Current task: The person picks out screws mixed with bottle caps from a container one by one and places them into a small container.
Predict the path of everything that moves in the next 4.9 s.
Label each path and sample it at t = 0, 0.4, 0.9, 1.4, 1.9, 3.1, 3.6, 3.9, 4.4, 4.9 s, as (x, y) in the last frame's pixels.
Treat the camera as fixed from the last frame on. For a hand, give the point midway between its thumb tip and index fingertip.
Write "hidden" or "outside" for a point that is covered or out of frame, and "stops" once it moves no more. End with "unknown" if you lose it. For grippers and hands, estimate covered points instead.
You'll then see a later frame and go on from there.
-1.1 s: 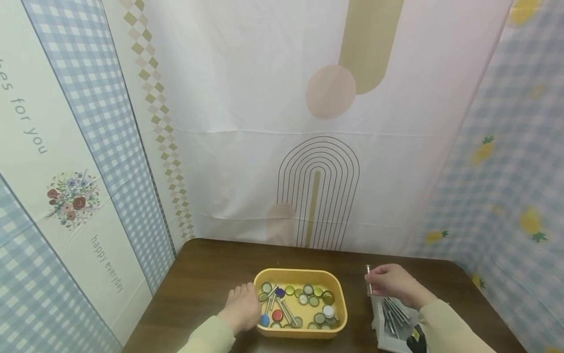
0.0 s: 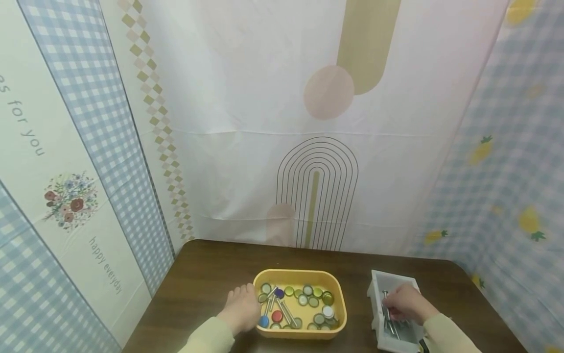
long silver screw: (288, 312) (288, 312) (288, 312) (288, 312) (288, 312) (288, 312) (289, 315) (294, 312) (307, 300) (312, 296)
right hand: (388, 305) (389, 307) (393, 297) (366, 274) (321, 284) (296, 308) (297, 308) (299, 305) (307, 297) (313, 293)

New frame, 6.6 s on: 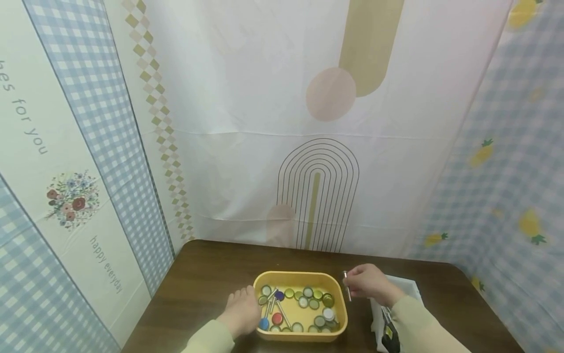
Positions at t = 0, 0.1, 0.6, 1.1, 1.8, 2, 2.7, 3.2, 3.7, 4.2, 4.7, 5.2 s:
long silver screw: (347, 286) (351, 286) (370, 288) (381, 293) (389, 302) (389, 304) (389, 309) (390, 312) (390, 315) hidden hidden hidden
right hand: (347, 282) (350, 282) (370, 283) (381, 287) (391, 298) (390, 301) (393, 307) (397, 307) (391, 296) (373, 281) (327, 285) (292, 301)

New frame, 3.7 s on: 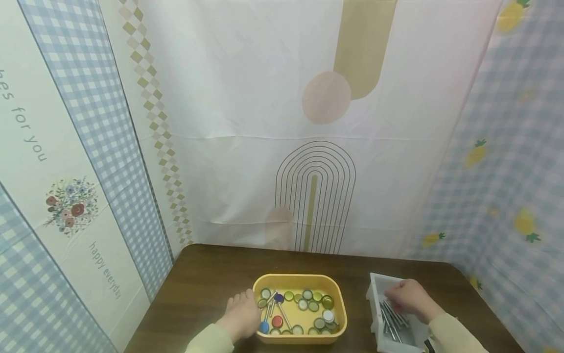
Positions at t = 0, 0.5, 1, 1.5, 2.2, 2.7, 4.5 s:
right hand: (390, 296) (372, 282) (326, 286) (291, 303) (297, 311) unknown

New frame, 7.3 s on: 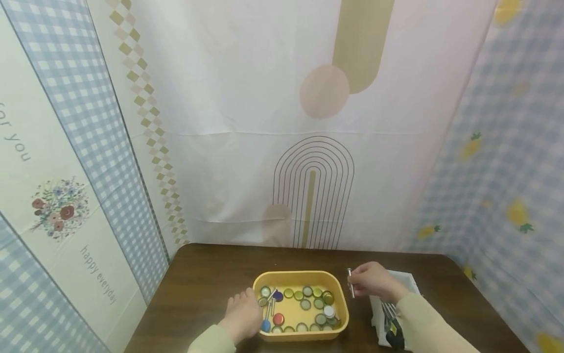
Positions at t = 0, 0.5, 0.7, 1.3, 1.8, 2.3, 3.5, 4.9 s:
long silver screw: (351, 283) (373, 289) (381, 290) (392, 297) (394, 303) (391, 307) hidden hidden
right hand: (352, 281) (373, 285) (380, 286) (393, 294) (396, 301) (392, 304) (346, 278) (284, 305)

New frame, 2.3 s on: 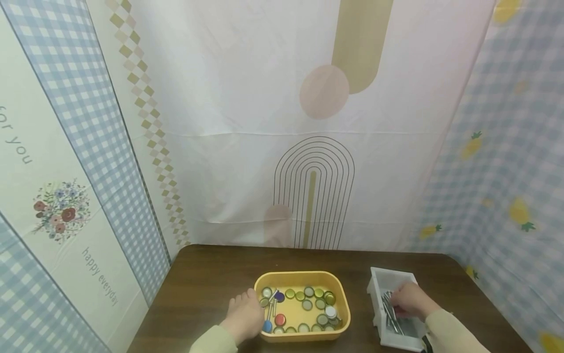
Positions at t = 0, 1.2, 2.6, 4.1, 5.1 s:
long silver screw: (275, 309) (275, 309) (278, 307) (291, 305) (309, 284)
right hand: (394, 304) (347, 278) (285, 305) (297, 303) (312, 281)

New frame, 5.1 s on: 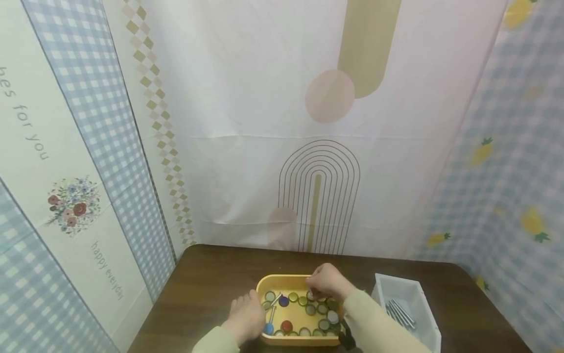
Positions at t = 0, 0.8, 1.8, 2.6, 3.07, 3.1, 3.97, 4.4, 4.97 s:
long silver screw: (310, 288) (347, 289) (394, 307) (395, 310) (397, 315) (397, 315) hidden hidden hidden
right hand: (313, 286) (349, 289) (399, 303) (398, 304) (400, 306) (400, 306) (377, 290) (336, 288) (284, 308)

